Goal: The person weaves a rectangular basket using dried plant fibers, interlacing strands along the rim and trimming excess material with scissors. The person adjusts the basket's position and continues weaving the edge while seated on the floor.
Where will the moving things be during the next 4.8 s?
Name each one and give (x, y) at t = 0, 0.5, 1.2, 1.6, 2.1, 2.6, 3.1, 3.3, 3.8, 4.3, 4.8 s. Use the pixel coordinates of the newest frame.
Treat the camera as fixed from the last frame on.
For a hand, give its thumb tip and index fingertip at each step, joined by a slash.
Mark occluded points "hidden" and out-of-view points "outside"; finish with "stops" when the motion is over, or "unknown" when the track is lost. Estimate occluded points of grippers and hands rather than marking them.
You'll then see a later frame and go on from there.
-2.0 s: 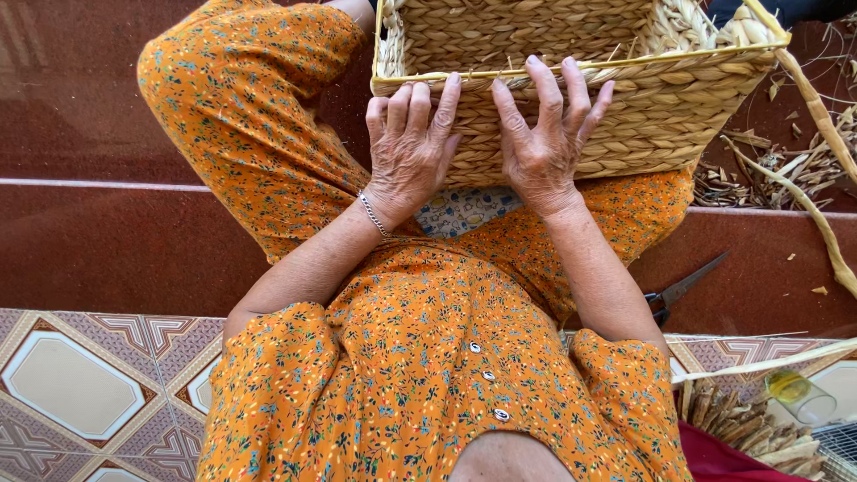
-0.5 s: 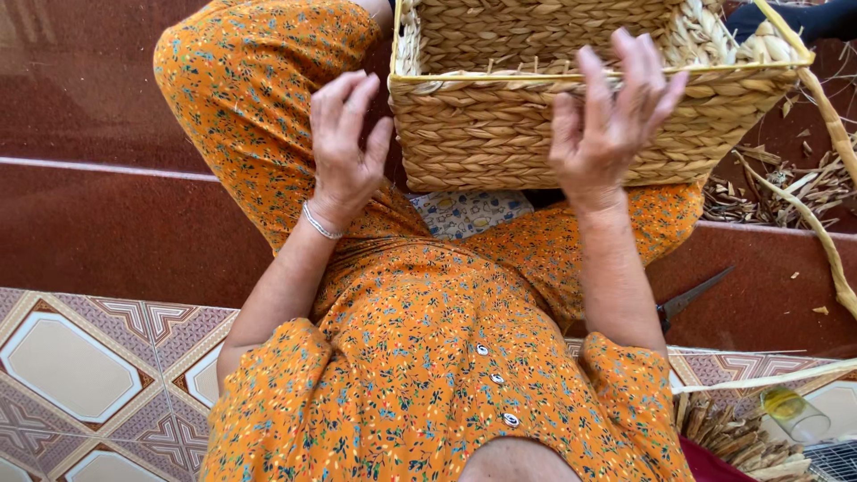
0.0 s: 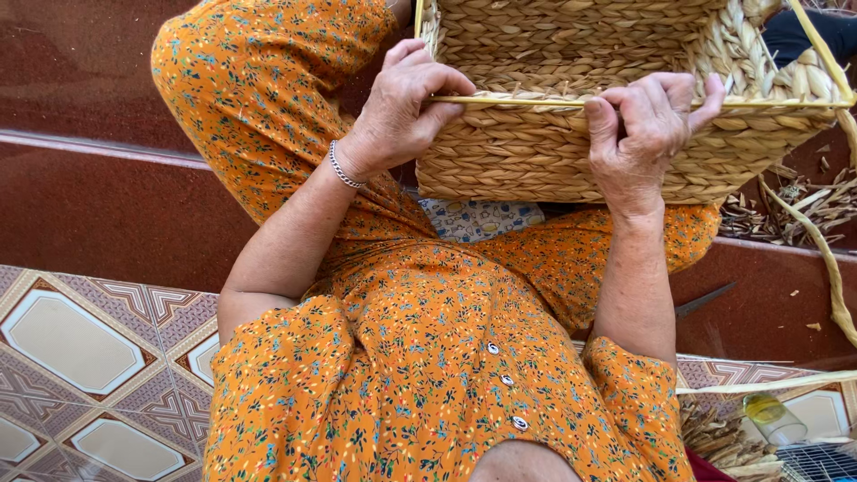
rectangular woven basket: (609, 87) (599, 89) (622, 81) (626, 91) (618, 91) (576, 68) (547, 47) (546, 45) (560, 111) (530, 106) (519, 112)
black-handled scissors: (694, 304) (694, 304) (694, 304) (694, 304) (694, 304) (694, 304) (694, 304) (678, 331) (739, 393) (656, 255) (638, 228)
left hand: (459, 109)/(463, 93) (452, 101)/(449, 92) (463, 106)/(458, 101) (419, 44)/outside (423, 81)/(437, 3) (429, 44)/outside (456, 51)/outside (514, 126)/(531, 103) (524, 159)/(528, 144) (572, 167)/(569, 160) (569, 170)/(566, 163)
right hand: (588, 97)/(602, 114) (599, 98)/(604, 82) (577, 100)/(597, 79) (777, 171)/(826, 159) (843, 208)/(818, 148) (675, 178)/(667, 167) (717, 340)/(709, 336) (657, 335)/(680, 343) (754, 380)/(745, 381) (652, 307)/(680, 250) (647, 272)/(662, 233)

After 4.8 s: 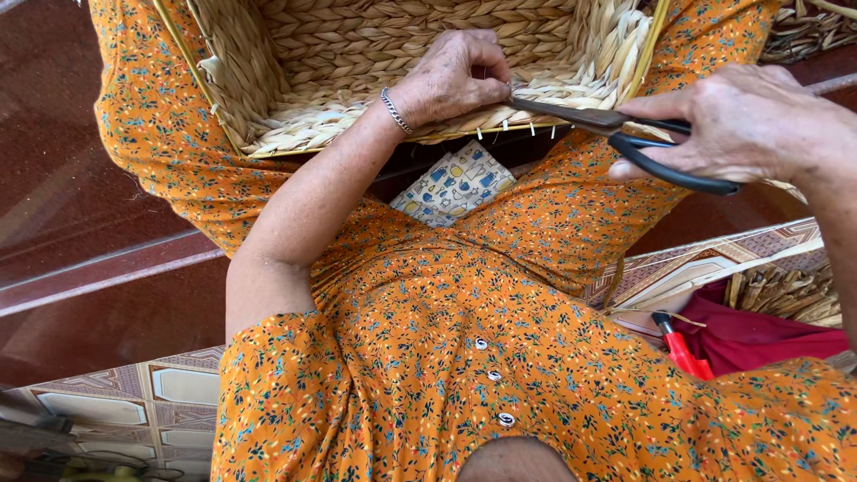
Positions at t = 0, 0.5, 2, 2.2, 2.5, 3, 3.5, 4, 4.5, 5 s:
rectangular woven basket: (418, 54) (409, 56) (423, 48) (423, 44) (422, 43) (433, 39) (428, 50) (417, 51) stops
black-handled scissors: (609, 123) (631, 113) (569, 111) (539, 102) (513, 108) (514, 105) (582, 70) (591, 93) (581, 102) (596, 103)
left hand: (504, 92)/(498, 85) (479, 60)/(477, 54) (457, 80)/(452, 78) (440, 66)/(438, 66) (435, 66)/(434, 65) (433, 61)/(431, 61) (441, 40)/(449, 43) (493, 72)/(491, 71) (493, 67)/(494, 68) (479, 57)/(494, 50)
right hand: (628, 178)/(639, 119) (635, 179)/(654, 103) (577, 168)/(591, 91) (541, 156)/(553, 86) (506, 156)/(522, 100) (510, 158)/(526, 102) (568, 138)/(590, 61) (574, 150)/(618, 87) (560, 149)/(611, 114) (576, 164)/(624, 110)

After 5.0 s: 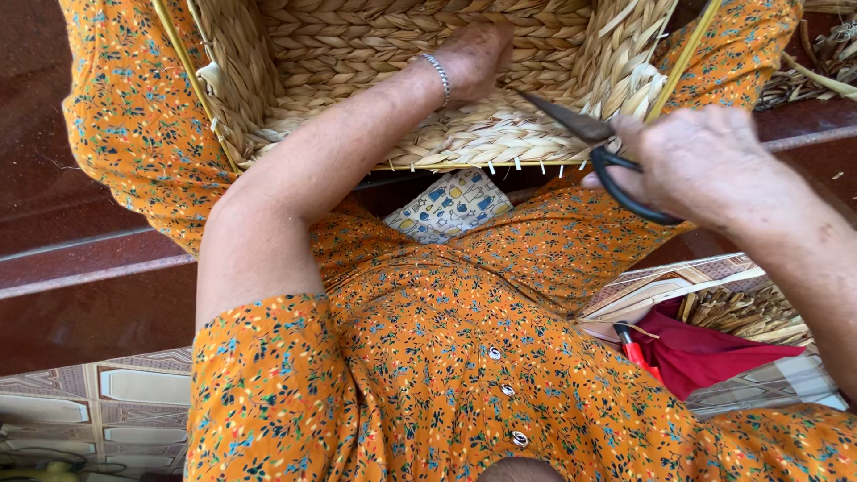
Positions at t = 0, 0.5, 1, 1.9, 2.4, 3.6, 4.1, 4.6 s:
black-handled scissors: (596, 134) (598, 136) (574, 130) (563, 124) (556, 118) (512, 122) (496, 123) (527, 138)
left hand: (487, 75)/(501, 71) (520, 82)/(514, 75) (509, 70)/(507, 66) (513, 70)/(509, 68) (515, 71)/(512, 68) (422, 88)/(419, 81) (411, 58)/(417, 65) (401, 114)/(400, 109)
right hand: (585, 189)/(630, 144) (578, 193)/(642, 139) (554, 174)/(617, 146) (548, 167)/(602, 149) (533, 161)/(586, 130) (505, 169)/(533, 117) (489, 159)/(517, 130) (533, 198)/(545, 121)

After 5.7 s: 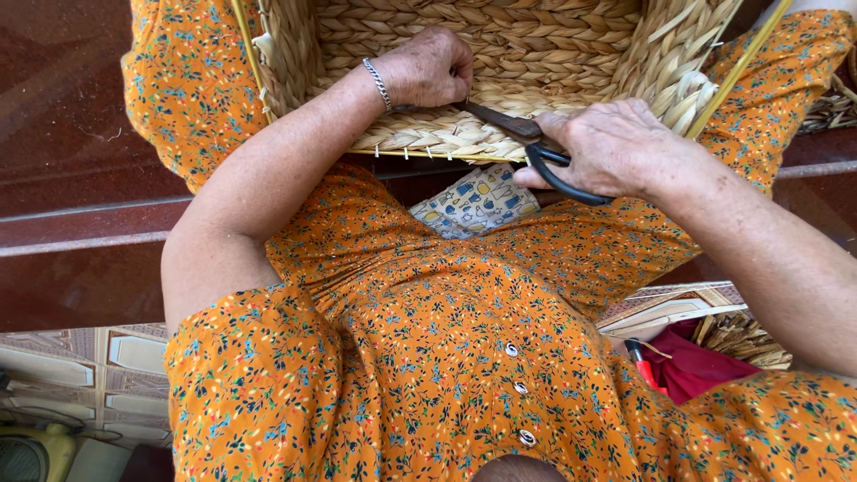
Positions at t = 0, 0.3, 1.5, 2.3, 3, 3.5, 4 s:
rectangular woven basket: (489, 60) (494, 66) (495, 62) (499, 64) (496, 67) (496, 67) (509, 70)
black-handled scissors: (528, 133) (554, 136) (565, 172) (586, 166) (572, 176) (549, 169) (561, 138)
left hand: (464, 88)/(460, 88) (462, 68)/(455, 61) (492, 106)/(486, 98) (466, 91)/(462, 90) (463, 119)/(461, 116) (460, 111)/(456, 120) unknown
right hand: (524, 181)/(555, 132) (552, 186)/(574, 132) (576, 239)/(578, 159) (593, 231)/(602, 151) (578, 240)/(589, 161) (554, 217)/(565, 160) (564, 207)/(572, 120)

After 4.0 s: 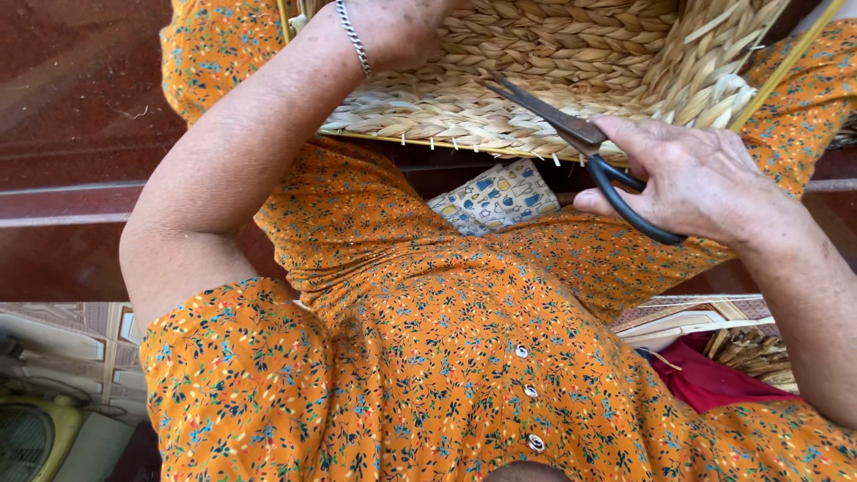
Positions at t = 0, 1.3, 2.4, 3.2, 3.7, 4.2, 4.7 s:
rectangular woven basket: (536, 64) (577, 58) outside outside stops
black-handled scissors: (584, 138) (561, 116) (763, 140) (755, 118) (748, 143) (751, 92) (728, 155)
right hand: (582, 210)/(597, 121) (555, 177)/(569, 103) (810, 139)/(718, 149) (754, 131)/(713, 136) (784, 140)/(707, 152) (783, 77)/(708, 115) (727, 172)/(695, 162)

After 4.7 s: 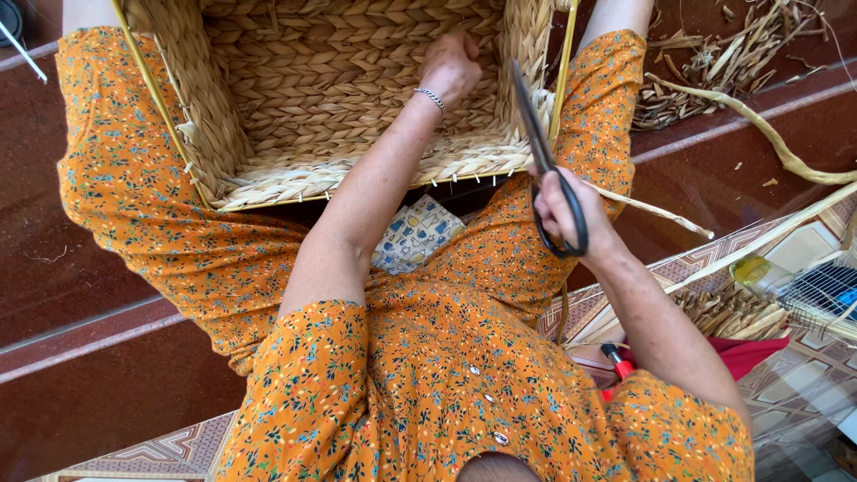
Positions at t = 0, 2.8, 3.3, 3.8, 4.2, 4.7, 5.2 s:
rectangular woven basket: (355, 91) (374, 89) (380, 99) (385, 107) (381, 107) (385, 112) (390, 111)
black-handled scissors: (544, 161) (556, 122) (552, 204) (547, 199) (525, 193) (539, 203) (514, 177)
left hand: (471, 70)/(480, 56) outside (481, 121)/(477, 119) (487, 130)/(483, 130) (482, 131)/(479, 132) (469, 129)/(469, 133) (477, 132)/(471, 139)
right hand: (545, 173)/(528, 172) (561, 141)/(538, 129) (566, 213)/(539, 214) (555, 202)/(535, 214) (524, 209)/(520, 209) (551, 206)/(530, 219) (521, 167)/(508, 202)

